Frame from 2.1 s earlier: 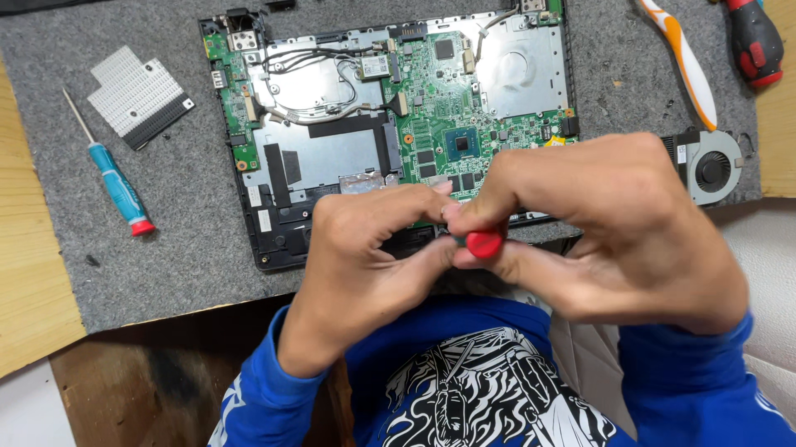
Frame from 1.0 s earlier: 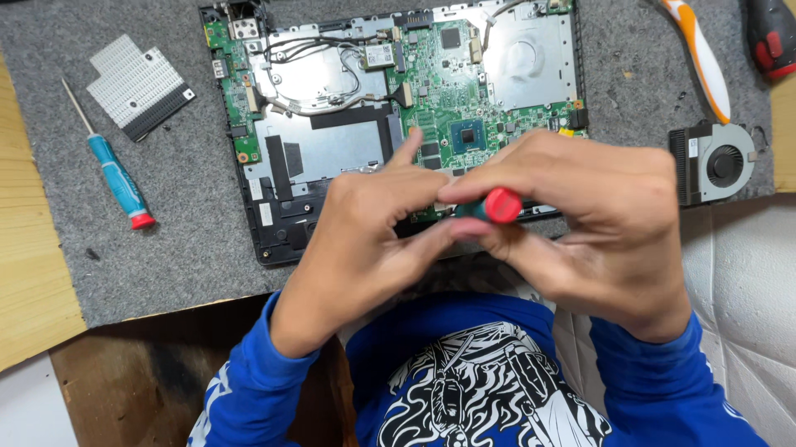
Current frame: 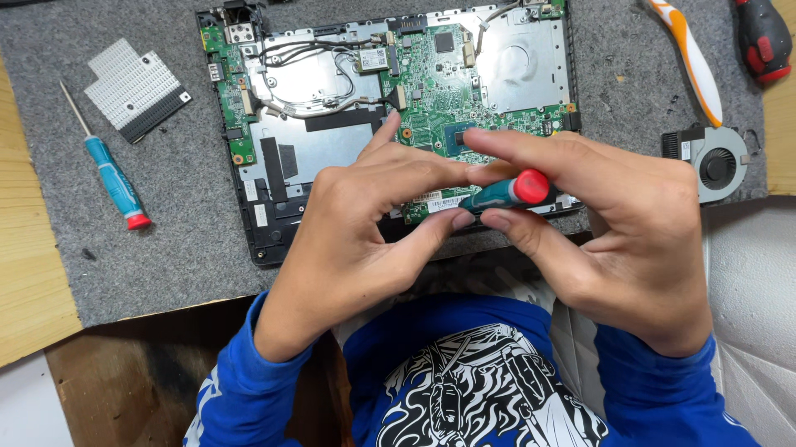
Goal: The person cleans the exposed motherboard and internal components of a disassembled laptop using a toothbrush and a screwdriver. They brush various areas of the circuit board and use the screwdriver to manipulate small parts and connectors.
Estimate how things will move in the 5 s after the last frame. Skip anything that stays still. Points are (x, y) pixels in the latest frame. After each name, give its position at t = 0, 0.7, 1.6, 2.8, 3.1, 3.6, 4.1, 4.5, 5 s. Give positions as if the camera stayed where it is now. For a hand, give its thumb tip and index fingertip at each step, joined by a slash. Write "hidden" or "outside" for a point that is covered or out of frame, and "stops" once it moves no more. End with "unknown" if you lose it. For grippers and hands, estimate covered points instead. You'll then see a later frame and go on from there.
teal precision screwdriver with red cap: (494, 196) (540, 174) outside (492, 199) (484, 203) (474, 209) (488, 197) (494, 195) (481, 204)
left hand: (464, 215)/(491, 178) (413, 194)/(427, 178) (599, 178)/(673, 138) (386, 219)/(385, 189) (383, 218)/(385, 190) (380, 220)/(374, 186) (363, 221)/(352, 182) (366, 219)/(355, 184) (381, 205)/(386, 195)
right hand: (481, 203)/(478, 135) (511, 175)/(558, 117) outside (478, 197)/(505, 187) (472, 203)/(501, 191) (448, 213)/(480, 194) (481, 189)/(516, 180) (486, 186)/(527, 177) (462, 197)/(504, 187)

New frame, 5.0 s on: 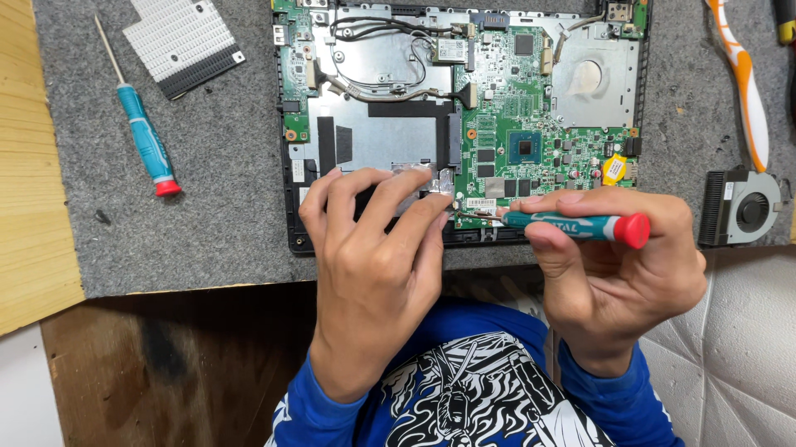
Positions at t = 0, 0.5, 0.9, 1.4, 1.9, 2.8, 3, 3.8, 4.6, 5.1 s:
teal precision screwdriver with red cap: (555, 225) (557, 224) (560, 224) (558, 221) (556, 221) (539, 223) (559, 226) (511, 207) (509, 209) (519, 233)
left hand: (440, 210)/(448, 200) (427, 207)/(445, 206) (424, 218)/(449, 204) (418, 223)/(448, 205) (410, 225)/(443, 208) (411, 218)/(438, 194) (520, 252)/(562, 196) (521, 195)/(544, 209) (525, 215)/(528, 188) (552, 245)/(547, 223)
right hand: (536, 215)/(580, 210) (538, 215)/(584, 207) (542, 218)/(587, 206) (544, 211)/(580, 205) (536, 210)/(573, 206) (501, 219)/(519, 199) (540, 216)/(555, 244) (510, 211)/(509, 210) (502, 213)/(492, 219) (521, 241)/(509, 215)

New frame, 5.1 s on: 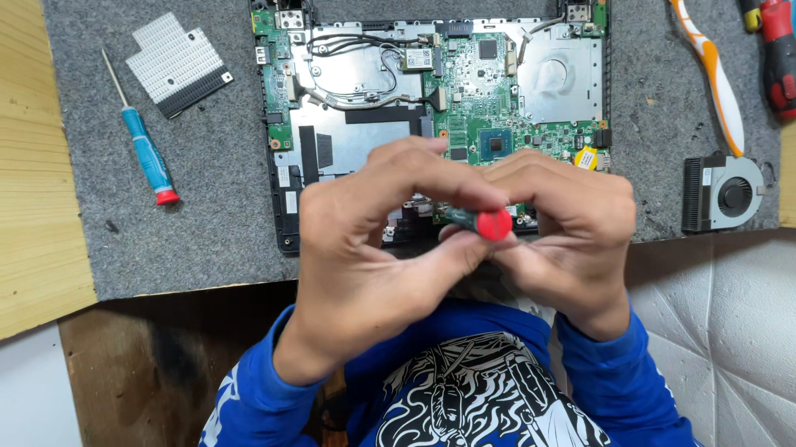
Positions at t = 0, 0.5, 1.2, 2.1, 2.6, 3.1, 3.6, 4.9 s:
teal precision screwdriver with red cap: (471, 220) (449, 205) (473, 191) (572, 162) outside outside (795, 218) (776, 212)
left hand: (499, 228)/(488, 207) (500, 205)/(469, 188) (487, 201)/(514, 151) (461, 236)/(453, 180) (624, 207)/(635, 207) (636, 193)/(626, 199) (429, 173)/(437, 158) (462, 219)/(445, 207)
right hand: (474, 227)/(470, 206) (454, 207)/(450, 195) (478, 206)/(481, 209) (525, 180)/(533, 144) outside outside (759, 212)/outside (757, 196)/outside

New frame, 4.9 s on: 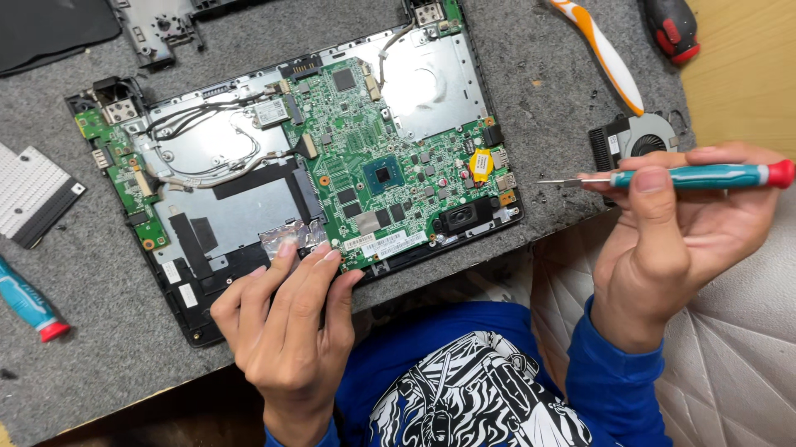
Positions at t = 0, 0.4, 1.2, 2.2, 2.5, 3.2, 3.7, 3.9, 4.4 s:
teal precision screwdriver with red cap: (672, 179) (644, 157) (513, 113) (507, 108) (509, 116) hidden hidden hidden (490, 70)
left hand: (357, 267)/(337, 259) (356, 269)/(342, 269) (319, 265)/(333, 261) (328, 136)/(361, 146) (507, 120)/(544, 61) (533, 144)/(543, 144) (469, 117)/(491, 122) (467, 79)/(483, 78) (459, 101)/(466, 99)
right hand: (648, 167)/(707, 163) (617, 146)/(670, 139) (463, 117)/(519, 88) (454, 112)/(515, 83) (494, 143)/(515, 87) (477, 157)/(532, 168) (474, 129)/(521, 141) (459, 113)/(486, 93) (468, 98)/(494, 81)

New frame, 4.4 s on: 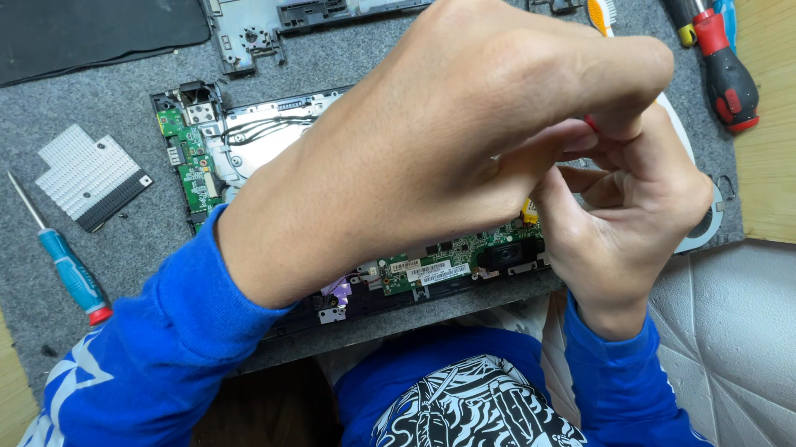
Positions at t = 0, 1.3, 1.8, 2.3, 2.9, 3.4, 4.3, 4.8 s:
teal precision screwdriver with red cap: (582, 125) (557, 140) (598, 155) (549, 149) (572, 131) (579, 149) (549, 133) (543, 143)
left hand: (560, 156)/(577, 160) (576, 151)/(528, 132) (527, 176)/(568, 160) (513, 164)/(568, 150) (543, 142)/(544, 139) (565, 157)/(546, 152) (551, 141)/(583, 117) (559, 139)/(543, 138)
right hand: (540, 142)/(573, 131) (551, 166)/(567, 168) (544, 156)/(596, 198) (537, 165)/(572, 181) (541, 130)/(572, 157) (550, 156)/(585, 183) (533, 148)/(561, 165) (526, 150)/(557, 166)

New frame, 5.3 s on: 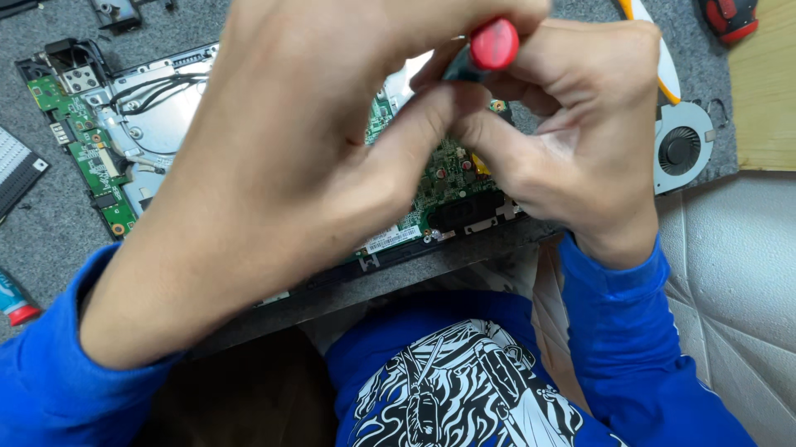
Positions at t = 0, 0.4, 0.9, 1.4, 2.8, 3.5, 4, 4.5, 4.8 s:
teal precision screwdriver with red cap: (469, 67) (459, 69) (448, 81) (450, 57) (437, 62) (438, 45) (447, 50) (426, 37) outside
left hand: (387, 63)/(339, 56) (448, 71)/(416, 59) (456, 64)/(430, 51) (427, 61)/(400, 43) (447, 76)/(433, 46) (472, 45)/(404, 32) (450, 90)/(365, 44) (490, 80)/outside (450, 118)/(431, 23)
right hand: (431, 85)/(434, 86) (476, 115)/(473, 125) (464, 100)/(475, 102) (449, 86)/(470, 83) (450, 101)/(462, 65) (451, 98)/(457, 80) (453, 97)/(420, 75) (446, 81)/(458, 75) (470, 47)/(469, 20)

